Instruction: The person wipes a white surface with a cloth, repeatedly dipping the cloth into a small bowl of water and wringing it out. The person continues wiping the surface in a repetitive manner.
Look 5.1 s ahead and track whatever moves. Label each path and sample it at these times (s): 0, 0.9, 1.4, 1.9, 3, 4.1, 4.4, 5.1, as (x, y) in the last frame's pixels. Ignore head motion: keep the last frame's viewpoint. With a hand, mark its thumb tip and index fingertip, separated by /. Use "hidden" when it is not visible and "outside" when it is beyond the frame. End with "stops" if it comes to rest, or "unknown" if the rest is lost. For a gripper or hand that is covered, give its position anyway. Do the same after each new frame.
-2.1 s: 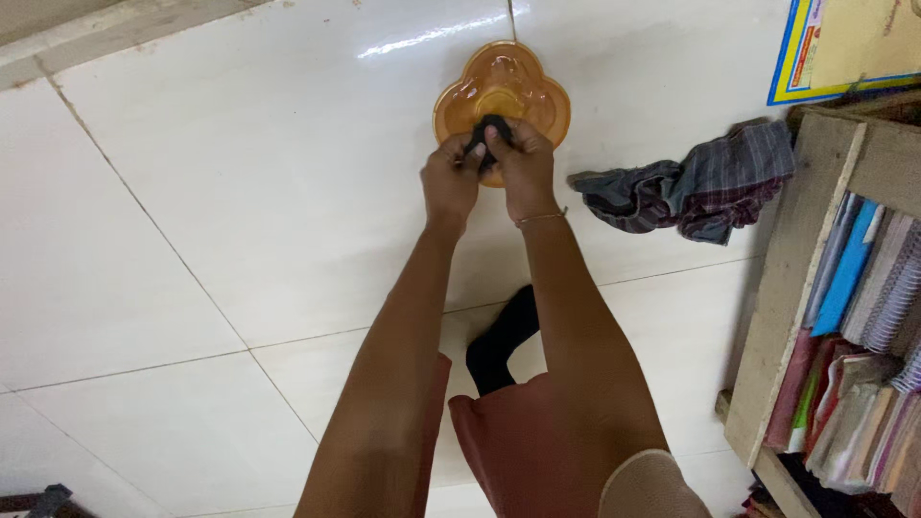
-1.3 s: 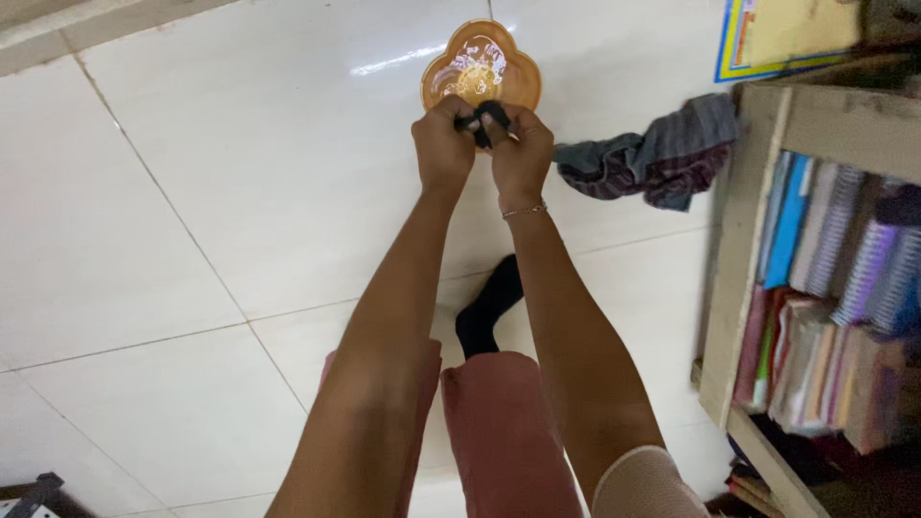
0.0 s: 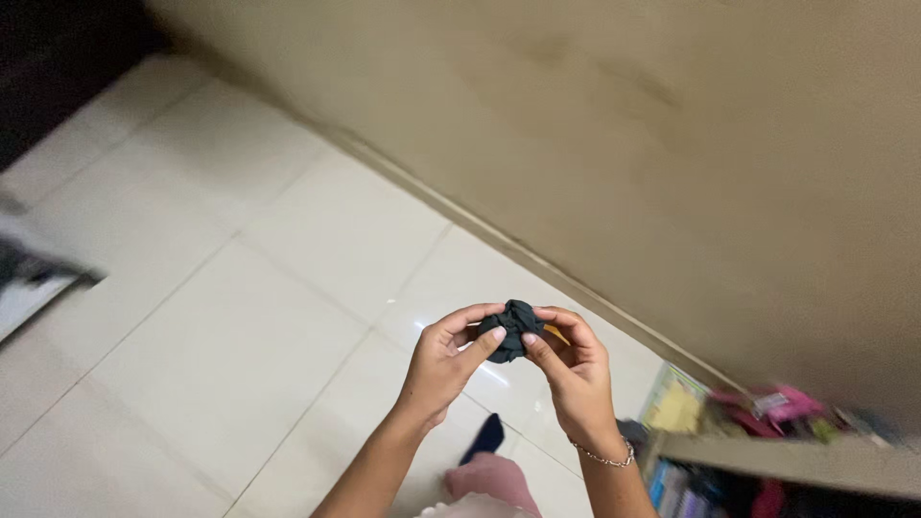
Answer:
small dark cloth: (511, 329) outside outside outside outside outside outside outside
left hand: (498, 338)/(503, 313) outside outside outside outside outside outside outside
right hand: (532, 343)/(536, 317) outside outside outside outside outside outside outside

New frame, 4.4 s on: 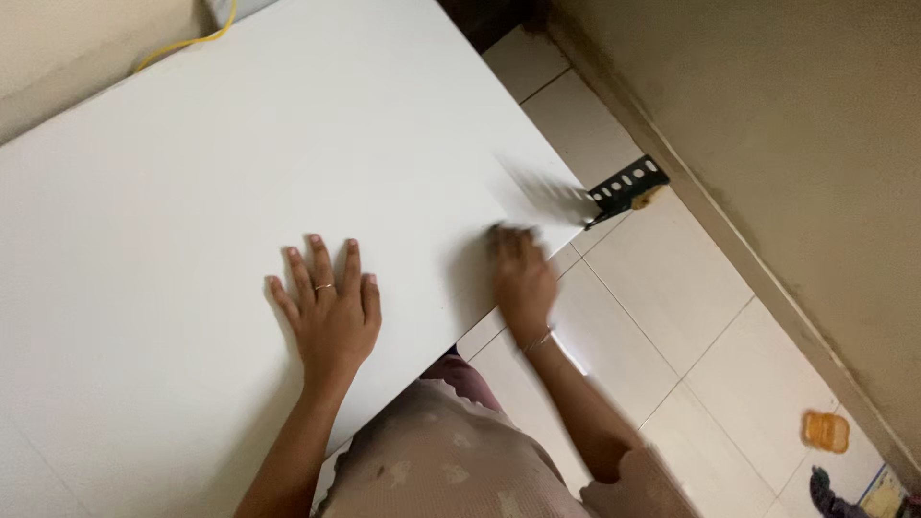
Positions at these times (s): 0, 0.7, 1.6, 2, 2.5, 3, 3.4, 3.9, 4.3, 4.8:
small dark cloth: (508, 237) (573, 190) (530, 194) (544, 179) (547, 142) (531, 120) (516, 142) (489, 166) outside outside
left hand: (369, 279)/(350, 243) (377, 274)/(356, 240) (371, 267)/(350, 232) (373, 266)/(353, 230) (370, 217)/(328, 182) (373, 212)/(330, 177) (370, 207)/(327, 172) (366, 201)/(323, 170) (369, 204)/(327, 172) (371, 197)/(328, 163)
right hand: (503, 252)/(502, 232) (569, 210)/(582, 193) (528, 202)/(520, 186) (533, 186)/(525, 170) (539, 165)/(527, 144) (522, 141)/(508, 117) (508, 159)/(493, 136) (490, 174)/(466, 154) (434, 4)/outside (390, 1)/outside

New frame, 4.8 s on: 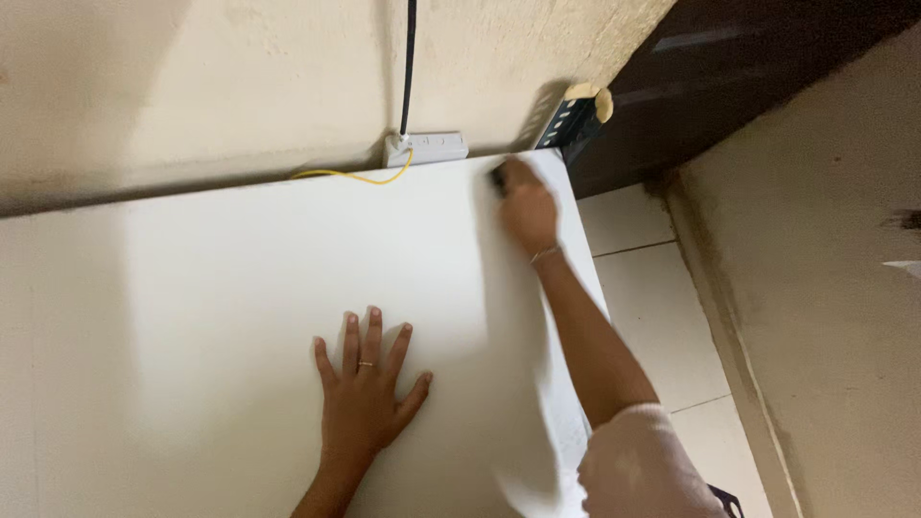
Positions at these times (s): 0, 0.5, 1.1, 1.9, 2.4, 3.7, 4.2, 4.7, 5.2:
small dark cloth: (504, 177) (450, 197) (492, 263) (505, 173) (523, 207) (428, 311) (379, 198) (458, 180) (478, 208)
left hand: (424, 375)/(400, 327) (423, 372)/(400, 326) (295, 297)/(258, 243) (297, 299)/(265, 241) (294, 301)/(261, 241) (296, 298)/(260, 241) (286, 292)/(262, 245) (273, 286)/(262, 245) (265, 281)/(259, 242)
right hand: (515, 191)/(510, 158) (467, 207)/(467, 180) (491, 269)/(495, 245) (493, 183)/(518, 163) (501, 215)/(528, 196) (431, 327)/(433, 290) (376, 215)/(379, 195) (437, 188)/(441, 173) (463, 218)/(476, 199)

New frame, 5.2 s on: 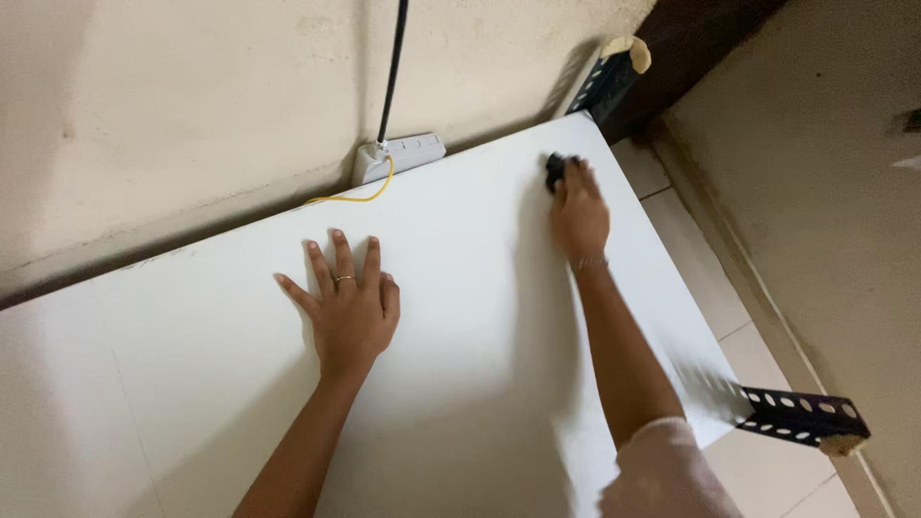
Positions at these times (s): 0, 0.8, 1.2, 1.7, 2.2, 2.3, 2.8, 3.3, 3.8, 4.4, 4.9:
small dark cloth: (561, 171) (427, 271) (549, 227) (567, 241) (571, 282) (515, 279) (590, 378) (568, 464) (548, 378) (642, 327) (668, 318)
left hand: (382, 280)/(368, 244) (384, 276)/(369, 241) (383, 276)/(368, 243) (380, 278)/(365, 242) (383, 277)/(363, 239) (382, 276)/(363, 239) (391, 270)/(367, 232) (396, 266)/(370, 229) (394, 268)/(367, 231) (389, 278)/(364, 243) (392, 280)/(365, 246)
right hand: (549, 184)/(557, 163) (439, 288)/(442, 254) (507, 257)/(533, 227) (514, 275)/(565, 237) (516, 316)/(578, 273) (468, 337)/(527, 280) (542, 438)/(606, 382) (530, 505)/(593, 445) (504, 417)/(563, 358) (587, 360)/(640, 311) (661, 335)/(672, 307)

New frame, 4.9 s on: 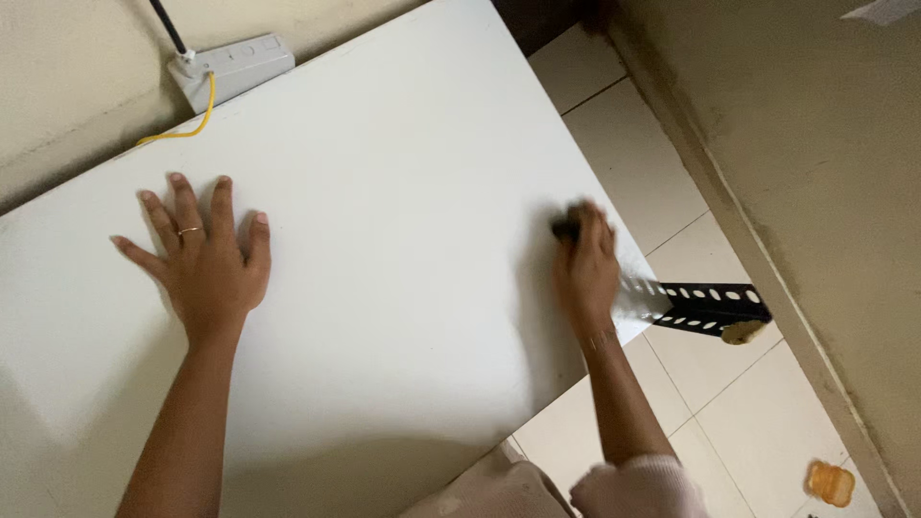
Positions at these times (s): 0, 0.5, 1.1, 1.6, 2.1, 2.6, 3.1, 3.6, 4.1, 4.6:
small dark cloth: (571, 226) (557, 203) (526, 122) (446, 42) (199, 166) (264, 332) (340, 326) (419, 254) (342, 144) (142, 214)
white power strip with yellow wire: (232, 70) (232, 70) (232, 70) (232, 70) (232, 70) (232, 70) (256, 123) (303, 66) (312, 81) (312, 81)
left hand: (257, 219)/(221, 183) (256, 220)/(219, 183) (263, 226)/(219, 184) (246, 249)/(207, 213) (194, 258)/(163, 229) (164, 260)/(112, 237) (218, 180)/(195, 144) (266, 142)/(243, 98) (116, 317)/(59, 284) (70, 378)/(33, 347)
right hand: (565, 244)/(576, 214) (556, 235)/(566, 194) (523, 140)/(541, 102) (434, 65)/(438, 28) (214, 186)/(185, 154) (298, 340)/(246, 335) (376, 341)/(332, 315) (429, 274)/(423, 234) (337, 165)/(342, 118) (144, 247)/(131, 205)

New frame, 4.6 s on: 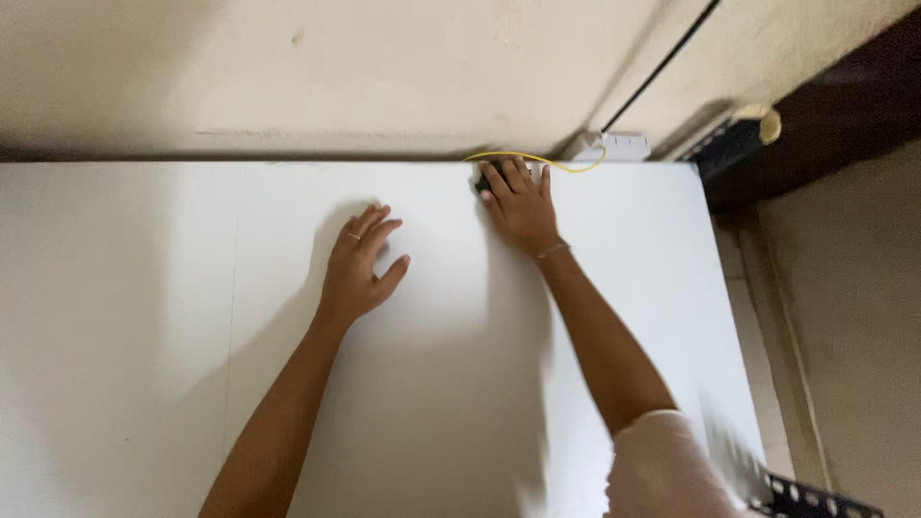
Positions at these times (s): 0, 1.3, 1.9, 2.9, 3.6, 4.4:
small dark cloth: (495, 176) (594, 367) (594, 368) (530, 435) (513, 485) (601, 380)
left hand: (405, 258)/(398, 225) (418, 275)/(415, 240) (422, 275)/(421, 242) (428, 269)/(427, 239) (420, 264)/(422, 240) (448, 355)/(432, 328)
right hand: (484, 198)/(487, 167) (618, 372)/(610, 347) (612, 387)/(609, 361) (550, 443)/(554, 414) (528, 495)/(511, 463) (619, 390)/(595, 378)

